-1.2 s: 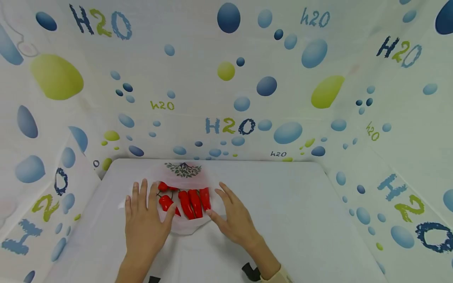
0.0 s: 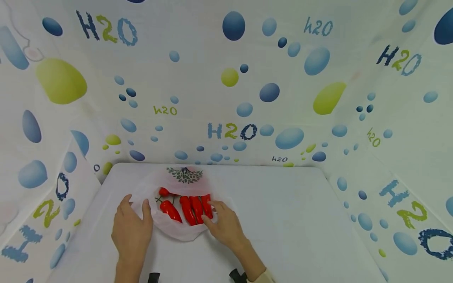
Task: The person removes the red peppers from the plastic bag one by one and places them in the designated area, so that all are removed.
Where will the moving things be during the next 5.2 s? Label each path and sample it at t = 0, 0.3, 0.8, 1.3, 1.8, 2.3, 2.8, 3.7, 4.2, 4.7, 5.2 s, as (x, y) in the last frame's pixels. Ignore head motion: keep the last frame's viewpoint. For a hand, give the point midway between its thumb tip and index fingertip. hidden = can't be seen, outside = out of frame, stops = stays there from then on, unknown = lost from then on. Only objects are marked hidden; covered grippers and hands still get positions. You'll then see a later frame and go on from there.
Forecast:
red pepper: (207, 206) (207, 206) (207, 206) (207, 205) (210, 203) (210, 202) (211, 198) (221, 194) (227, 192) (225, 193) (233, 191)
left hand: (131, 199) (131, 200) (133, 203) (140, 204) stops
right hand: (201, 210) (202, 206) (202, 205) (203, 206) (207, 206) (207, 206) (209, 205) (219, 203) (225, 202) (224, 204) (232, 202)

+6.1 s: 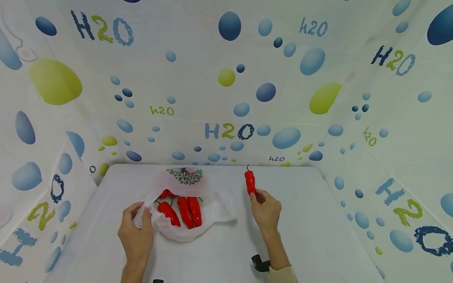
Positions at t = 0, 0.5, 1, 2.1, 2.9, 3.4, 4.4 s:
right hand: (248, 192) (251, 190) (253, 192) (252, 194) (255, 193) (254, 187) (239, 185)

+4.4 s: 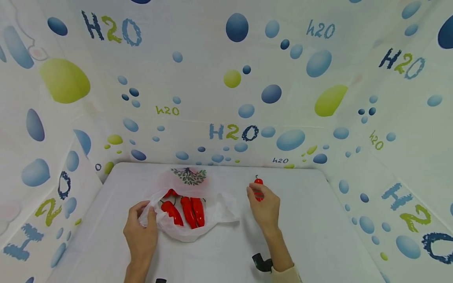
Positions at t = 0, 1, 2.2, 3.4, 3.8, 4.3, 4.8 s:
red pepper: (198, 211) (198, 211) (198, 211) (198, 211) (198, 211) (198, 205) (199, 199)
right hand: (243, 187) (214, 203) (195, 215) (195, 219) (194, 218) (196, 215) (196, 211)

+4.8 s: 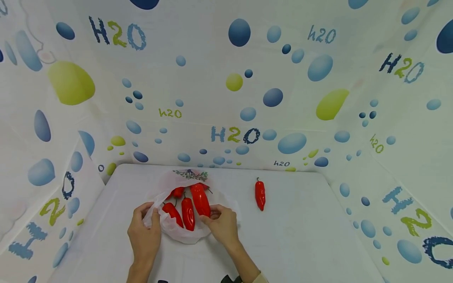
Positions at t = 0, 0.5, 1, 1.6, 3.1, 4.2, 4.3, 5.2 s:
red pepper: (200, 200) (202, 197) (204, 197) (207, 195) (231, 187) (247, 190) (248, 191) (253, 194)
right hand: (198, 212) (199, 210) (201, 209) (204, 207) (226, 198) (243, 200) (244, 201) (249, 203)

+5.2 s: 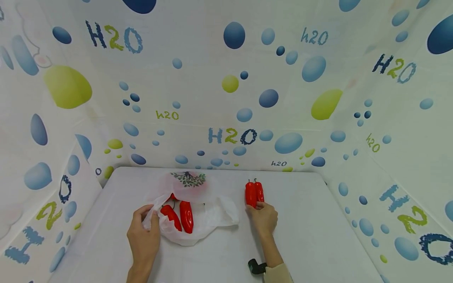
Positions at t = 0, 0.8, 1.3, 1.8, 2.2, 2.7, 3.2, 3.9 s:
right hand: (247, 204) (250, 204) (253, 204) (252, 207) (251, 204) (247, 197) (240, 195) (225, 198)

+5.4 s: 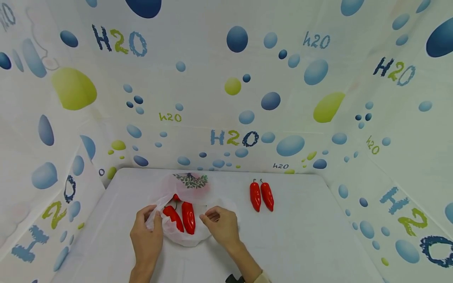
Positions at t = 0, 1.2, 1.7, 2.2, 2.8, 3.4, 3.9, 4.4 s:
red pepper: (188, 218) (188, 218) (189, 216) (189, 216) (191, 216) (192, 215) (193, 211) (198, 203)
right hand: (197, 216) (186, 224) (184, 226) (186, 227) (188, 225) (189, 222) (190, 219) (195, 214)

